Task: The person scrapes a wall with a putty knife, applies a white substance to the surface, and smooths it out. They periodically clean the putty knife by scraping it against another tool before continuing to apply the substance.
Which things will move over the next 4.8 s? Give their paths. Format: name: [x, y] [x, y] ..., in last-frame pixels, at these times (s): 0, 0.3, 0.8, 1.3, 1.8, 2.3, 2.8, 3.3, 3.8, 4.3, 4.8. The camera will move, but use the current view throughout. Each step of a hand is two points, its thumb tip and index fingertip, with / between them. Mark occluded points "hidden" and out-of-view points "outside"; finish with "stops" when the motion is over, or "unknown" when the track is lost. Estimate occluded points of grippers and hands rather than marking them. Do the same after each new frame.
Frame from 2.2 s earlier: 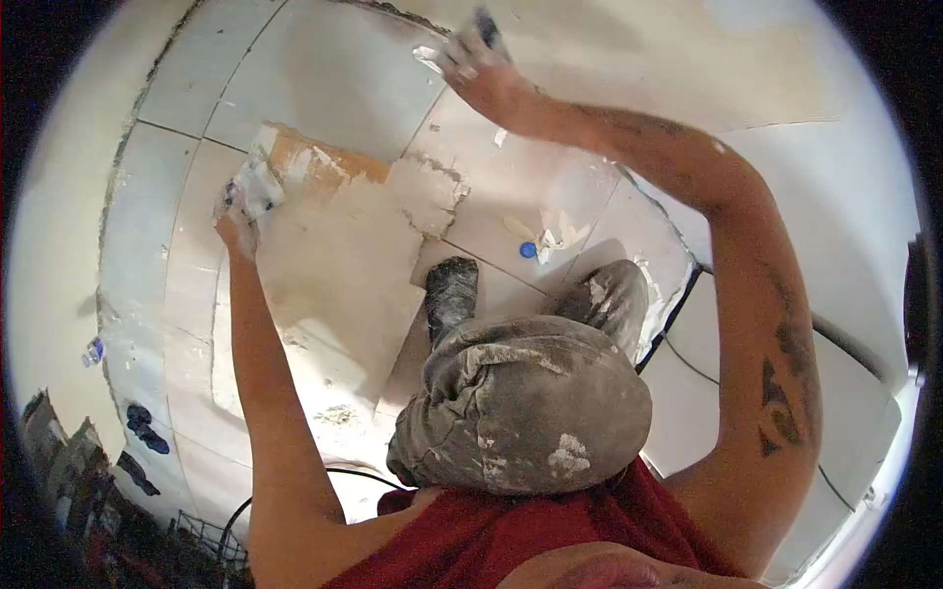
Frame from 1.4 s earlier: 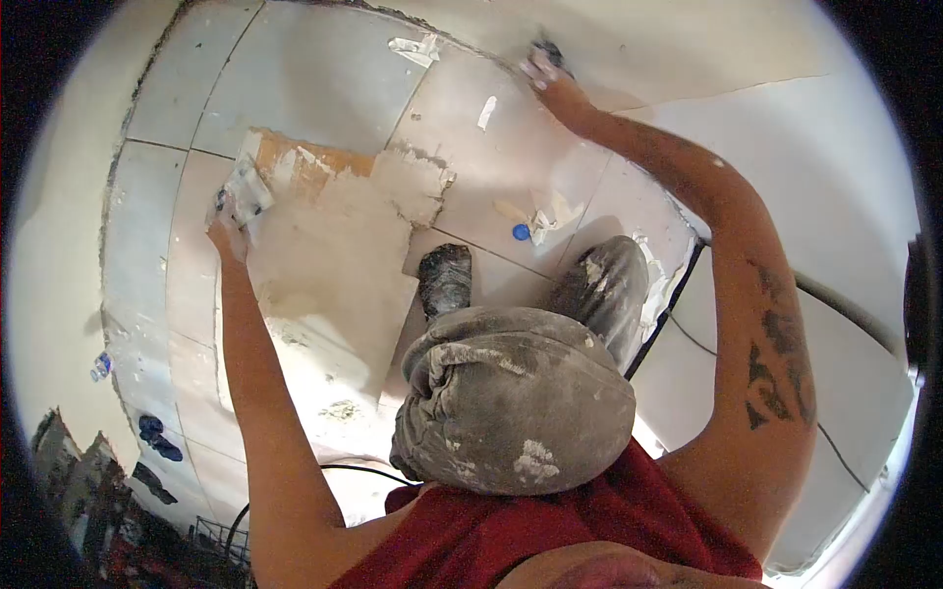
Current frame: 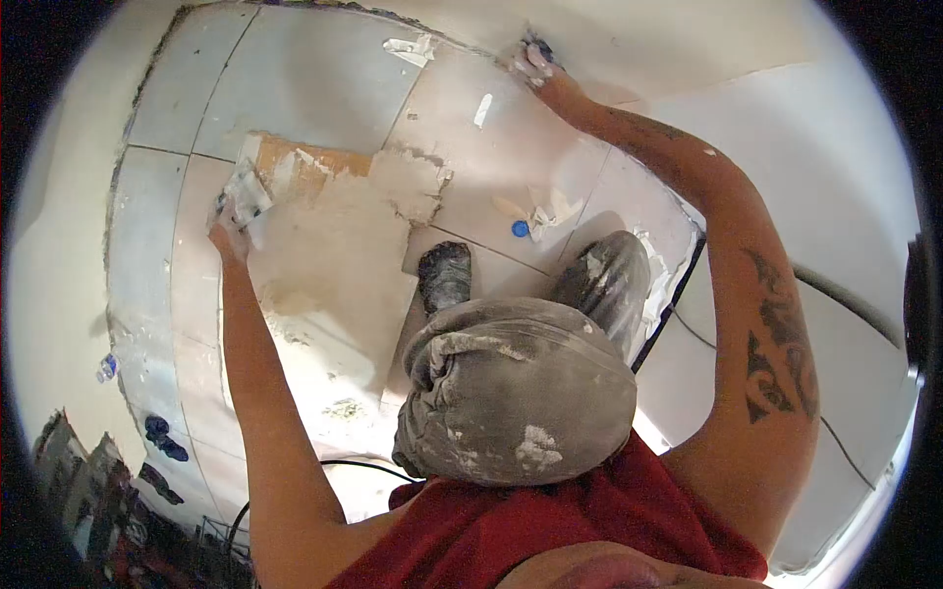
dark plaster-speckled putty knife: [535, 50] [598, 99] [625, 167] [619, 171] [579, 173] [551, 134] [516, 172] outside outside [582, 19] outside
plaster-coated metal scraper with blue grip: [243, 196] [244, 196] [476, 158] [569, 164] [554, 147] [514, 137] [445, 125] [516, 271] stops
left hand: [228, 199]/[230, 191] [231, 200]/[230, 191] [465, 150]/[460, 136] [561, 152]/[566, 143] [542, 141]/[540, 126] [509, 113]/[502, 136] [439, 115]/[441, 136] [520, 265]/[526, 266] stops
right hand: [537, 81]/[517, 62] [587, 146]/[574, 124] [619, 192]/[630, 151] [611, 200]/[625, 157] [580, 199]/[577, 153] [577, 163]/[550, 121] [552, 189]/[509, 165] [431, 33]/[405, 20] [427, 2]/outside [582, 63]/[555, 47] [388, 47]/[367, 34]

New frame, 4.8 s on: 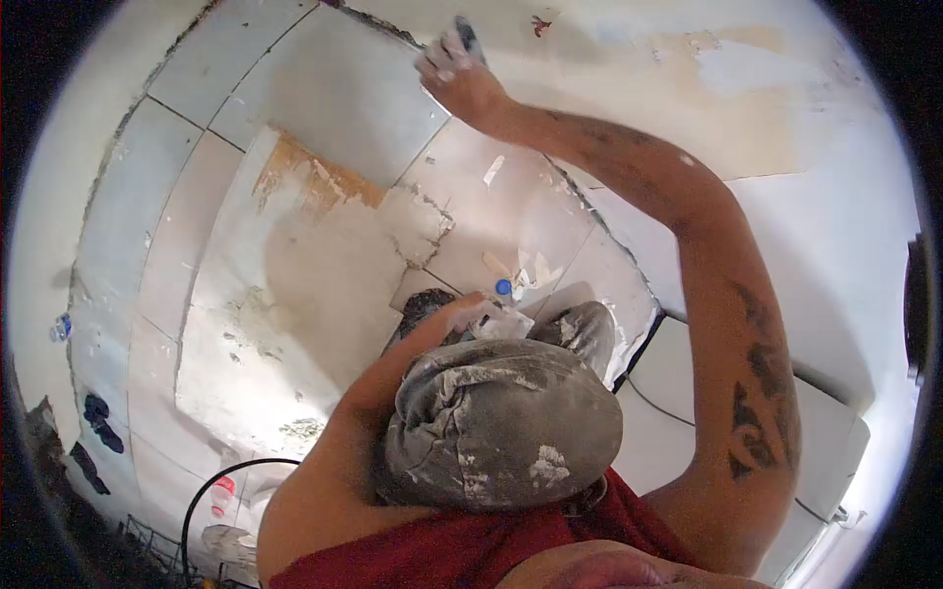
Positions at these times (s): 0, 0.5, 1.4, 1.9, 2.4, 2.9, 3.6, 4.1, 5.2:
dark plaster-speckled putty knife: [461, 40] [489, 42] [459, 51] [499, 80] [602, 182] [542, 244] [600, 247] [582, 237] [586, 236]
plaster-coated metal scraper with blue grip: [501, 321] [501, 327] [503, 326] [500, 328] [503, 330] [503, 324] [508, 237] [525, 222] [538, 212]
left hand: [501, 318]/[506, 316] [501, 320]/[504, 321] [506, 316]/[513, 316] [506, 318]/[508, 321] [509, 320]/[512, 319] [511, 305]/[514, 301] [508, 223]/[510, 209] [523, 217]/[519, 206] [536, 197]/[535, 190]
right hand: [442, 90]/[426, 71] [471, 83]/[460, 59] [438, 92]/[423, 69] [490, 110]/[469, 85] [593, 203]/[581, 183] [553, 265]/[552, 233] [598, 260]/[603, 236] [576, 250]/[587, 226] [576, 253]/[599, 228]

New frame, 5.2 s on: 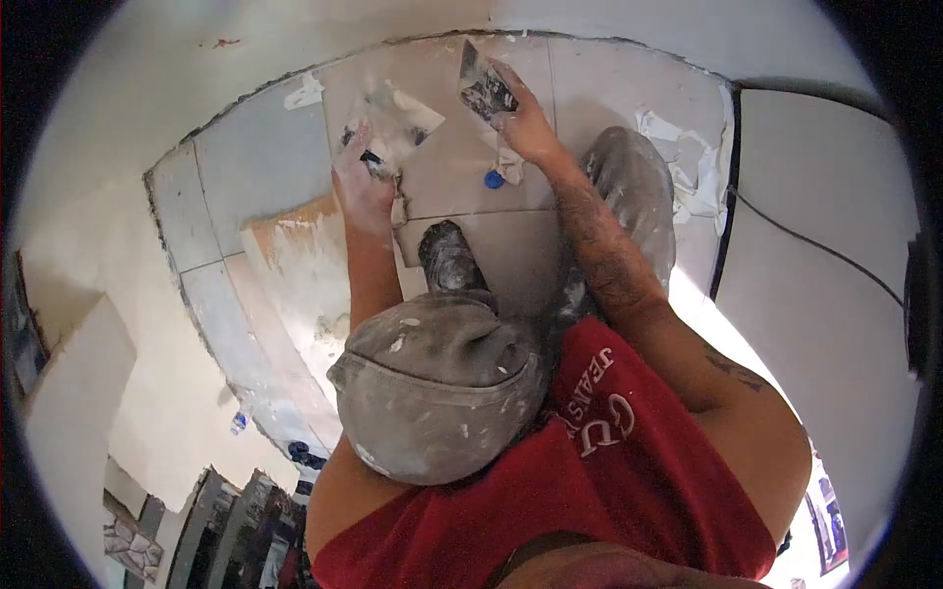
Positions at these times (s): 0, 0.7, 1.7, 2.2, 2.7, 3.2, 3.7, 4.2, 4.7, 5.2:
dark plaster-speckled putty knife: [485, 85] [491, 9] [538, 174] [523, 137] [630, 104] stops
plaster-coated metal scraper with blue grip: [392, 128] [302, 179] [412, 118] [513, 75] [634, 50] [625, 58] stops
left hand: [366, 127]/[372, 114] [320, 188]/[304, 175] [402, 134]/[402, 116] [469, 76]/[476, 75] [452, 44]/[479, 12] [456, 43]/[493, 19] [474, 38]/[489, 27] [444, 27]/outside [470, 18]/outside [471, 33]/[476, 27]
right hand: [494, 110]/[489, 65] [455, 20]/[495, 11] [535, 155]/[502, 134] [558, 119]/[531, 93] [652, 106]/[646, 71] [647, 105]/[640, 74] [647, 99]/[646, 71] [643, 100]/[635, 70] [652, 95]/[645, 67] [645, 100]/[639, 68]

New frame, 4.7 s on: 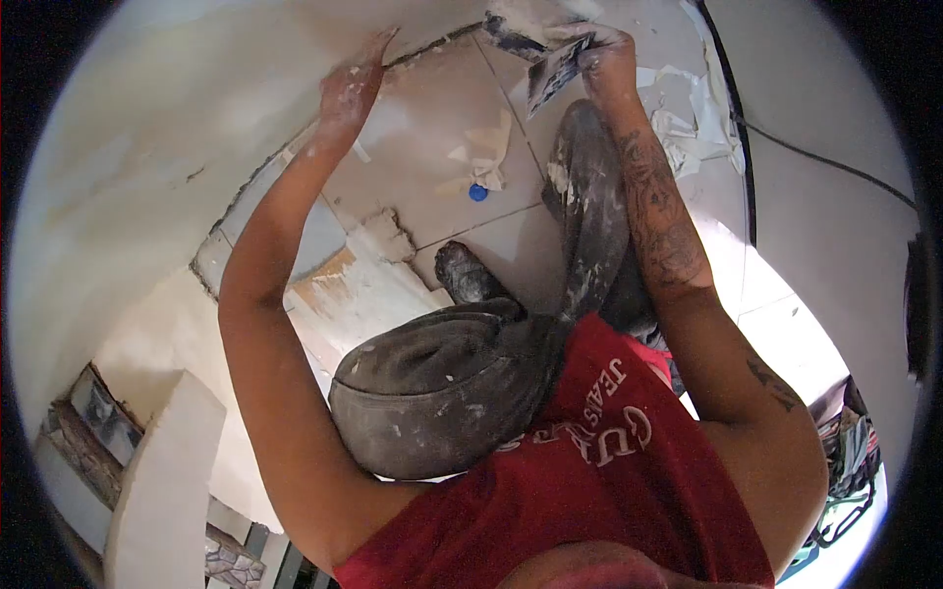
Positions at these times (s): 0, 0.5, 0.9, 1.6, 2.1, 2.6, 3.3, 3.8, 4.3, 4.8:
dark plaster-speckled putty knife: [556, 71] [554, 73] [552, 71] [549, 70] [551, 72] [555, 73] [545, 69] [529, 85] [539, 75] [526, 88]
plaster-coated metal scraper with blue grip: [530, 24] [528, 23] [526, 25] [523, 26] [520, 33] [534, 20] [511, 38] [498, 43] stops
left hand: [374, 62]/[390, 26] [385, 73]/[389, 64] [389, 63]/[410, 38] [355, 83]/[365, 35] [378, 73]/[391, 33] [398, 75]/[403, 58] [421, 165]/[419, 138] [376, 75]/[361, 46] [329, 65]/[316, 24] [222, 70]/[186, 38]
right hand: [578, 55]/[552, 29] [576, 63]/[551, 33] [574, 56]/[548, 33] [575, 57]/[548, 33] [574, 63]/[547, 39] [577, 54]/[555, 30] [536, 55]/[523, 43] [528, 67]/[515, 58] [540, 79]/[517, 59] [530, 72]/[511, 60]

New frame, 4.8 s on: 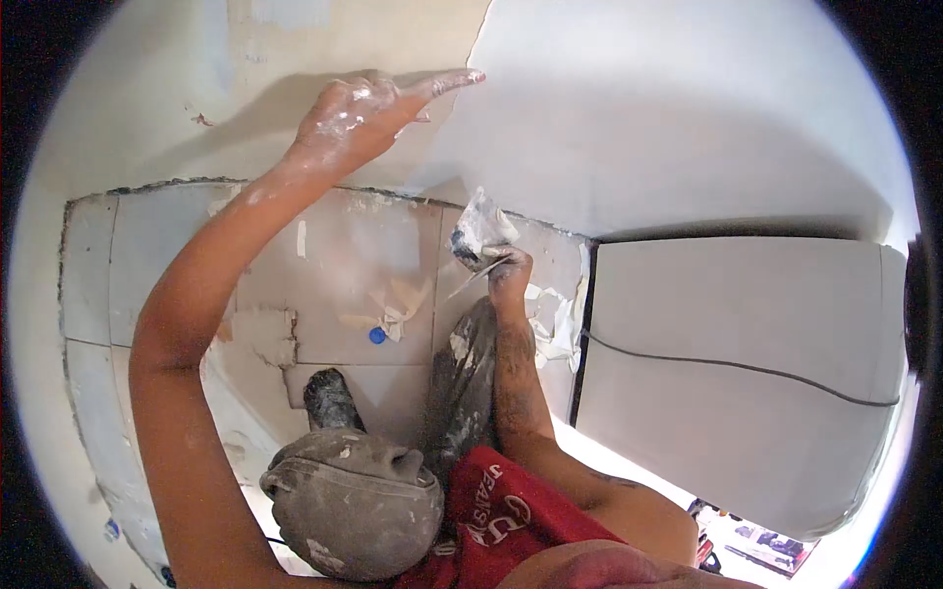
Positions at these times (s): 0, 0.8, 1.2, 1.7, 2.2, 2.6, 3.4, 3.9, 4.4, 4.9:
dark plaster-speckled putty knife: [482, 272] [477, 274] [477, 274] [477, 277] [449, 278] [427, 312] [431, 248] [389, 277] [382, 283] [376, 291]
plaster-coated metal scraper with blue grip: [482, 231] [479, 230] [481, 232] [483, 233] [431, 242] [397, 265] [340, 274] [352, 286] [353, 287] [342, 286]
right hand: [490, 262]/[485, 249] [490, 252]/[484, 248] [491, 254]/[487, 250] [493, 253]/[488, 251] [452, 274]/[442, 262] [440, 295]/[418, 286] [450, 270]/[450, 237] [425, 299]/[401, 271] [395, 298]/[379, 275] [391, 303]/[375, 282]

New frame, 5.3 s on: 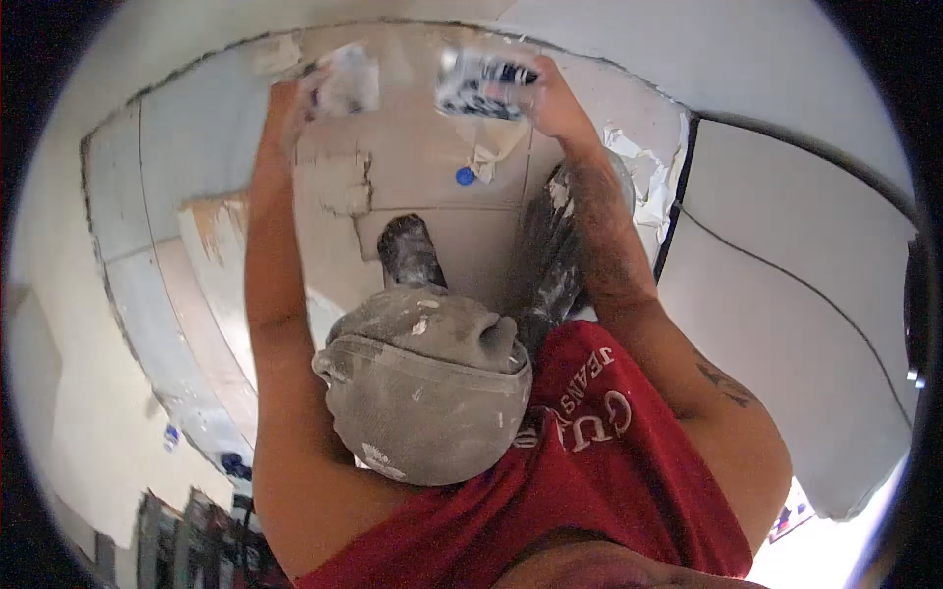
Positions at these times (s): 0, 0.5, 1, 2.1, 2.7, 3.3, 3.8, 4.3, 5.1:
dark plaster-speckled putty knife: [485, 84] [463, 51] [461, 37] [468, 38] [457, 4] [490, 26] [455, 4] [458, 31] [475, 47]
plaster-coated metal scraper with blue grip: [343, 82] [227, 108] [219, 123] stops
left hand: [328, 72]/[323, 78] [247, 87]/[255, 98] [253, 80]/[239, 112] stops
right hand: [493, 93]/[480, 66] [466, 71]/[468, 64] [479, 35]/[493, 34] [485, 32]/[508, 33] [424, 3]/[481, 1] [487, 23]/[520, 25] [419, 6]/[478, 0] [469, 25]/[482, 29] [476, 38]/[505, 46]

